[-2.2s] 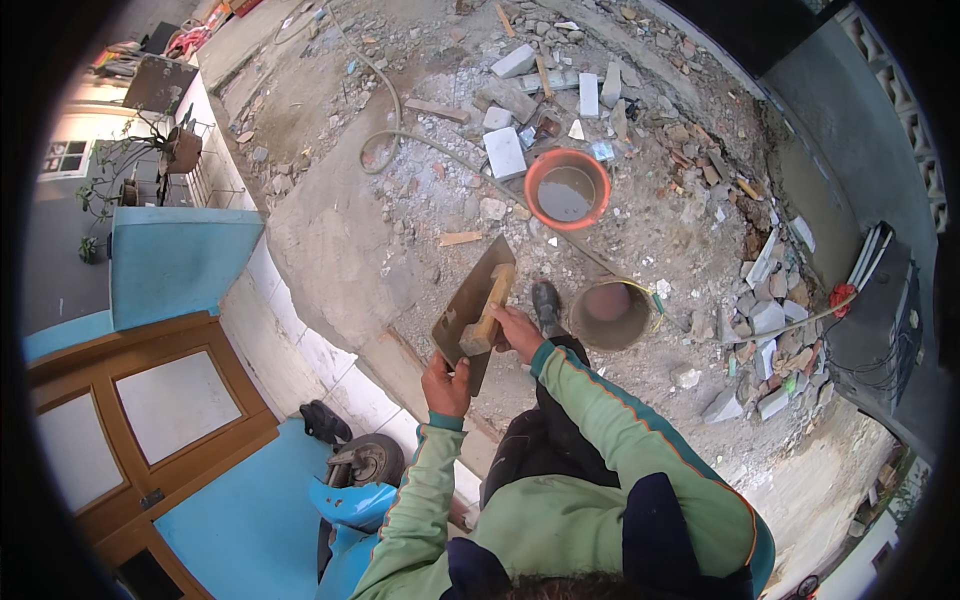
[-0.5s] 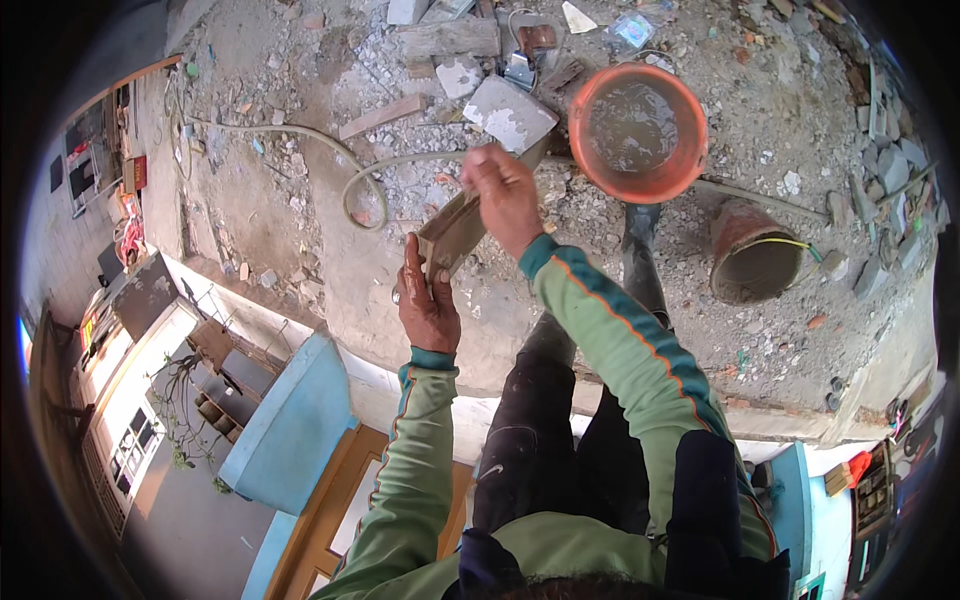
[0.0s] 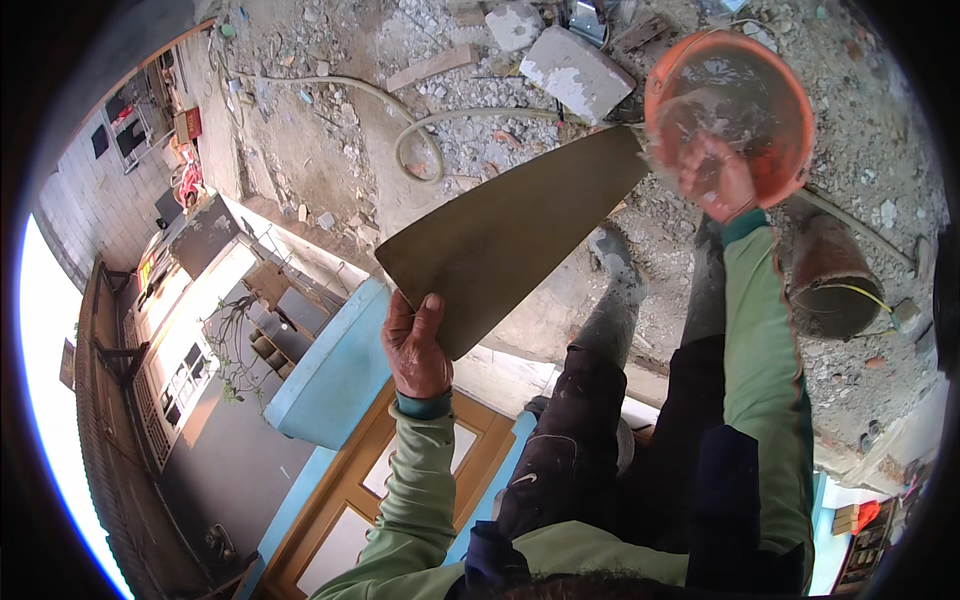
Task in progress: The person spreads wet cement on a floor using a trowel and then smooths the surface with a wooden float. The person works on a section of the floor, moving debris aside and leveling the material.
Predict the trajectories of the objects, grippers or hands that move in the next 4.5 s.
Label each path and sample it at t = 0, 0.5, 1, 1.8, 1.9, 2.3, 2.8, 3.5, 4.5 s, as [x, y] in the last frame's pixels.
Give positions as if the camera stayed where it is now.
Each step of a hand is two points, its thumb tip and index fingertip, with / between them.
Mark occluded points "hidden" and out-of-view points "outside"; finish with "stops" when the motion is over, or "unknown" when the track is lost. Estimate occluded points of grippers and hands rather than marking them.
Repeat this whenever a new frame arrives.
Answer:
wooden float with handle: [507, 240] [471, 283] [371, 394] [498, 267] [511, 257] [562, 231] [536, 244] [626, 331] hidden
left hand: [433, 300]/[423, 271] [368, 387]/[354, 348] [323, 498]/[303, 462] [448, 371]/[431, 345] [458, 360]/[439, 333] [463, 321]/[464, 294] [481, 280]/[469, 254] [475, 317]/[476, 303] [742, 381]/[744, 314]
right hand: [710, 140]/[698, 145] [361, 391]/[348, 325] [443, 226]/[470, 174] [633, 134]/[638, 115] [725, 103]/[733, 89] [509, 273]/[516, 279] [514, 297]/[518, 261] [698, 421]/[688, 388] [936, 359]/[936, 351]

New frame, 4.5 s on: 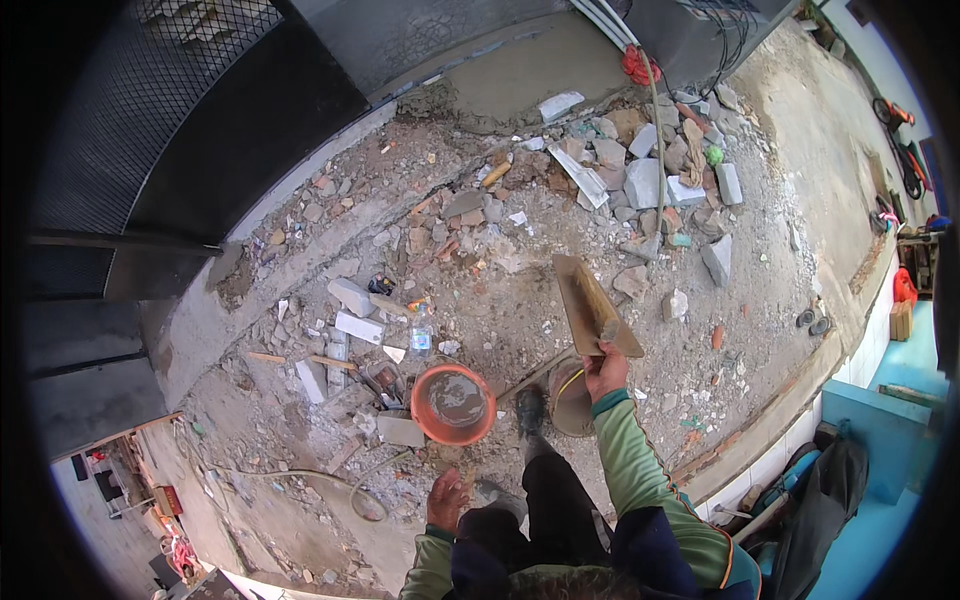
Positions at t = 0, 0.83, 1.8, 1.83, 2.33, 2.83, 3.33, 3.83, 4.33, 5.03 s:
wooden float with handle: [594, 310] [488, 198] [573, 75] [573, 74] [535, 72] [508, 66] stops
left hand: [460, 484]/[452, 469] [482, 214]/[488, 223] [564, 120]/[560, 94] [560, 115]/[555, 90] [474, 71]/[463, 78] [446, 49]/[447, 64] [452, 47]/[456, 64] [450, 48]/[455, 64] [440, 46]/[444, 58] [438, 45]/[443, 57]
right hand: [602, 341]/[606, 335] [514, 266]/[525, 252] [564, 99]/[569, 103] [563, 99]/[569, 103] [528, 74]/[538, 79] [496, 67]/[508, 70] [493, 68]/[508, 70] [495, 69]/[511, 72] [504, 56]/[518, 60] [509, 56]/[520, 61]

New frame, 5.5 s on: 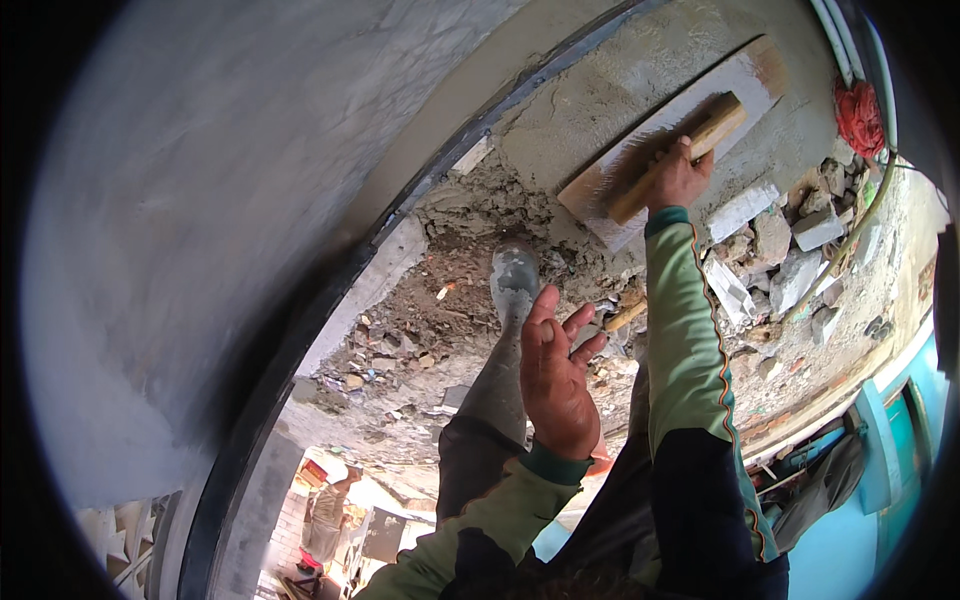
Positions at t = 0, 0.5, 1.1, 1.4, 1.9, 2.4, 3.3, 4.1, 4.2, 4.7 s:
wooden float with handle: [675, 144] [654, 171] [600, 218] [661, 144] [644, 192] [632, 209] [615, 218] [627, 177] [636, 170] [726, 221]
left hand: [543, 324]/[553, 290] [552, 325]/[567, 290] [592, 352]/[603, 318] [597, 353]/[601, 317] [608, 358]/[614, 318] [614, 363]/[619, 324] [607, 364]/[619, 329] [614, 361]/[622, 327] [618, 359]/[625, 325] [637, 348]/[638, 318]
right hand: [684, 135]/[694, 135] [664, 198]/[672, 183] [603, 277]/[623, 248] [650, 174]/[672, 159] [636, 225]/[660, 203] [639, 252]/[656, 227] [626, 264]/[641, 234] [616, 221]/[644, 197] [629, 209]/[655, 190] [716, 234]/[728, 229]

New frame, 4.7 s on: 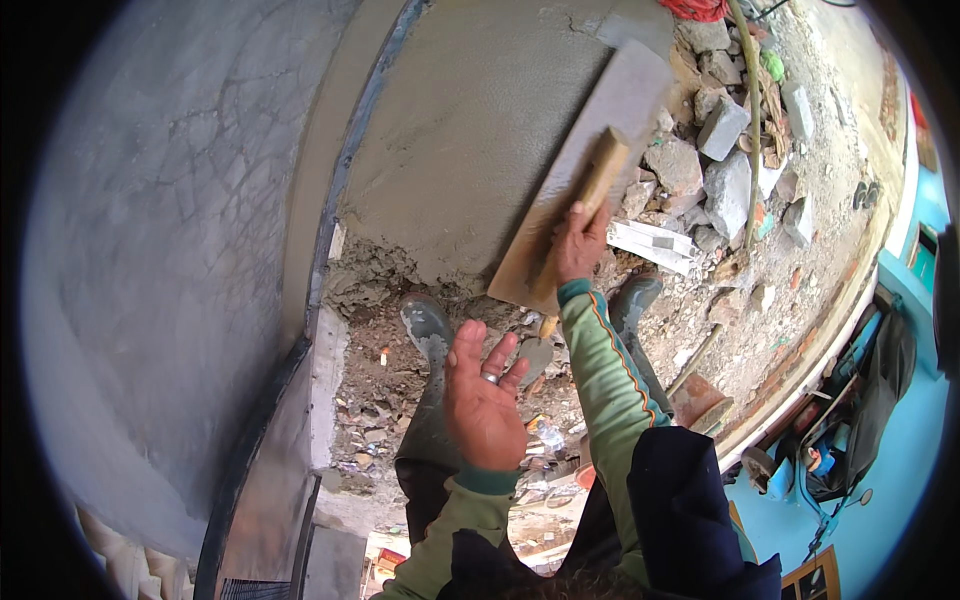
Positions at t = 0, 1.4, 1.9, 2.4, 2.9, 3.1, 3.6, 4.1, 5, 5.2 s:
wooden float with handle: [585, 180] [594, 106] [512, 25] [568, 148] [555, 23] [566, 77] [609, 50] [625, 41] [620, 93] [648, 71]
left hand: [452, 354]/[472, 324] [466, 338]/[492, 313] [470, 333]/[495, 307] [466, 321]/[489, 295] [452, 327]/[483, 303] [450, 315]/[479, 290] [466, 318]/[496, 299] [485, 319]/[515, 300] [489, 325]/[518, 303] [504, 329]/[532, 308]
right hand: [576, 199]/[596, 186] [601, 114]/[620, 103] [519, 17]/[538, 1] [579, 172]/[594, 147] [555, 15]/outside [573, 82]/[587, 57] [615, 46]/[628, 36] [634, 41]/[643, 28] [628, 79]/[643, 59] [646, 67]/[657, 51]

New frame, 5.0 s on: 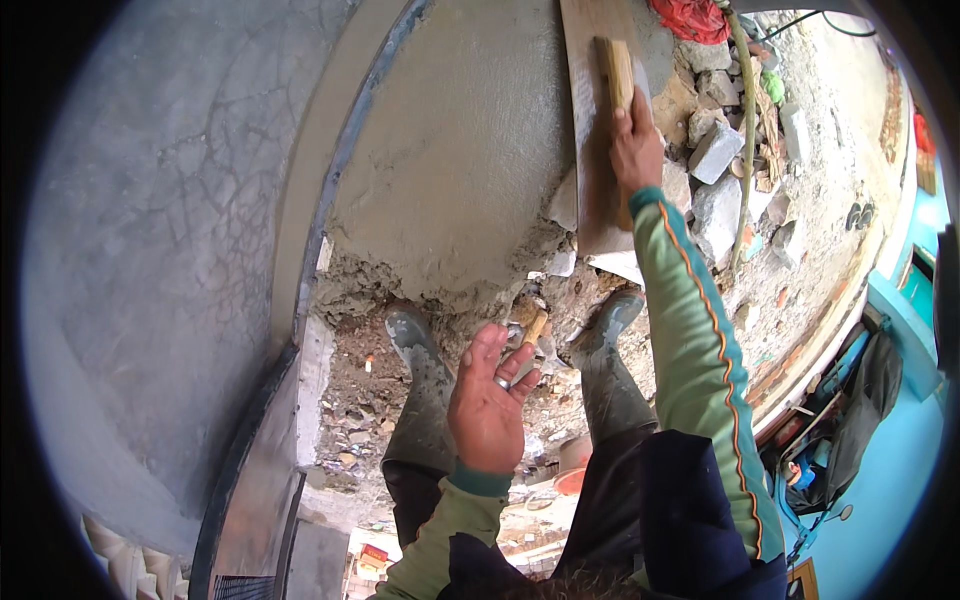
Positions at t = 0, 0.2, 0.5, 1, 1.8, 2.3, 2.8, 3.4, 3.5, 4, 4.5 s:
wooden float with handle: [612, 117] [643, 95] [617, 131] [617, 168] [598, 94] [607, 188] [624, 174] [618, 139] [612, 157] [620, 161] [636, 189]
left hand: [465, 355]/[495, 331] [479, 359]/[509, 336] [471, 358]/[499, 332] [479, 358]/[503, 336] [482, 358]/[510, 339] [474, 356]/[506, 337] [474, 360]/[505, 341] [478, 360]/[510, 339] [479, 358]/[511, 337] [484, 355]/[514, 335] [487, 355]/[515, 335]
right hand: [621, 103]/[639, 82] [641, 91]/[654, 73] [635, 123]/[649, 102] [629, 178]/[647, 155] [601, 102]/[617, 83] [611, 216]/[628, 198] [627, 193]/[643, 178] [626, 150]/[640, 133] [623, 167]/[638, 148] [635, 166]/[644, 149] [641, 200]/[651, 185]

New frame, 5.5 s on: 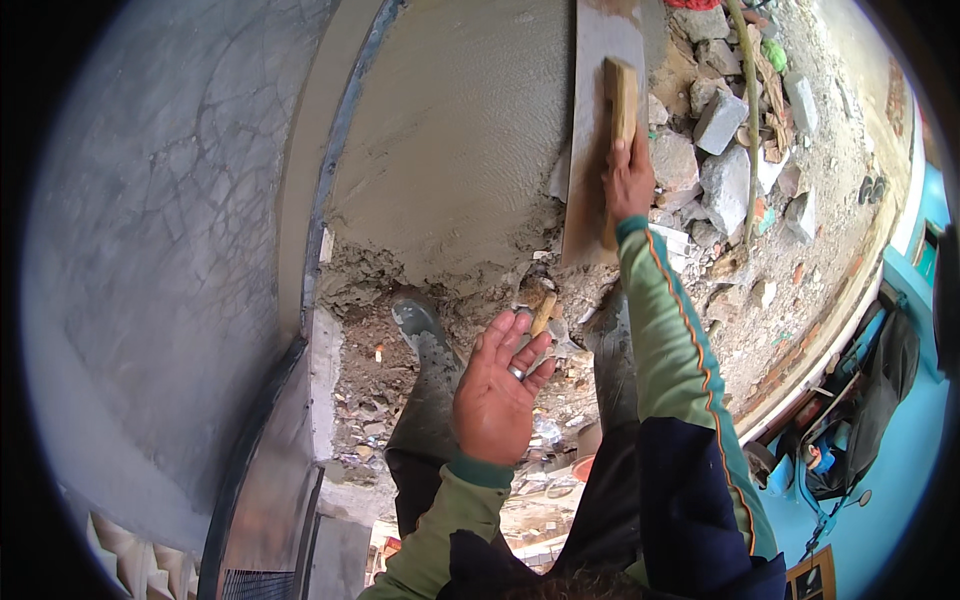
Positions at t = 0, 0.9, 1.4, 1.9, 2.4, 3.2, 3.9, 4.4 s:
wooden float with handle: [609, 123] [588, 66] [502, 166] [577, 85] [603, 173] [595, 220] [607, 186] [627, 153]
right hand: [623, 139]/[636, 125] [593, 67]/[602, 56] [534, 200]/[537, 165] [578, 92]/[590, 67] [604, 204]/[621, 193] [585, 282]/[598, 265] [600, 214]/[613, 205] [632, 176]/[626, 173]

